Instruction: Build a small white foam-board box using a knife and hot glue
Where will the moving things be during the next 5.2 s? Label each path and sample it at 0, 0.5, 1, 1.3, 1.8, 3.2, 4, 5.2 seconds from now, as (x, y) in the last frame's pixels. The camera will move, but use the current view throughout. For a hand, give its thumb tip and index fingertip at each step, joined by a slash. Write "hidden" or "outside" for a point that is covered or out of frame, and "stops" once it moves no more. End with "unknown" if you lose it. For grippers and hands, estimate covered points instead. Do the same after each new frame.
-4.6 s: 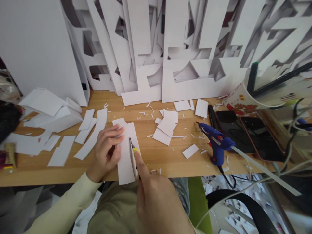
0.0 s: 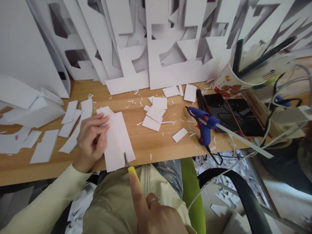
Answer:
yellow utility knife: hidden hidden hidden (136, 170) (132, 165) (130, 163) (133, 161) hidden

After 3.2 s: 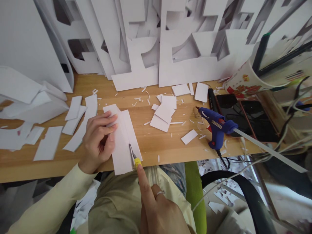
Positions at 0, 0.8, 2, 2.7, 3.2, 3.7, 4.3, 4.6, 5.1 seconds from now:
yellow utility knife: (137, 164) (140, 163) hidden hidden (186, 140) (178, 119) (190, 124) stops
wide white foam-board panel: (119, 141) (120, 141) (119, 141) (119, 142) (116, 142) (101, 137) (92, 112) (99, 103) (99, 103)
narrow white foam-board panel: (131, 135) (131, 135) (131, 135) (131, 135) (131, 135) (131, 135) (140, 118) (132, 72) hidden
left hand: (112, 132)/(119, 131) (112, 133)/(118, 131) (111, 133)/(117, 133) (111, 134)/(116, 134) (112, 135)/(92, 120) (93, 132)/(79, 112) (78, 106)/(78, 98) (36, 42)/(78, 63) unknown

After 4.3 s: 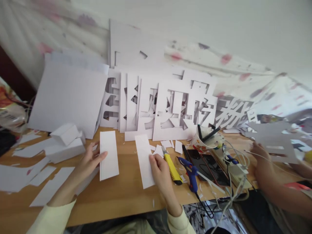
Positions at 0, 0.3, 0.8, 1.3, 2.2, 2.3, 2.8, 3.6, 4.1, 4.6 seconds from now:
yellow utility knife: (172, 168) (172, 168) (172, 168) (172, 168) (168, 160) (168, 160) (181, 185) (152, 185) stops
wide white foam-board panel: (109, 155) (116, 148) stops
narrow white foam-board panel: (145, 161) (153, 141) (148, 126) (144, 121) (139, 186) (139, 189) (142, 188) (142, 185) stops
left hand: (107, 150)/(102, 143) (126, 130)/(125, 131) (143, 110)/(142, 121) (140, 105)/(139, 117) (136, 165)/(132, 154) (136, 168)/(132, 156) (138, 175)/(135, 166) (140, 178)/(137, 166) stops
right hand: (151, 155)/(153, 166) (160, 138)/(161, 151) (158, 107)/(154, 124) (153, 103)/(150, 120) (172, 168)/(170, 158) (172, 167)/(169, 157) (183, 191)/(174, 180) (148, 179)/(146, 174) (147, 182)/(144, 172) (146, 182)/(143, 172)

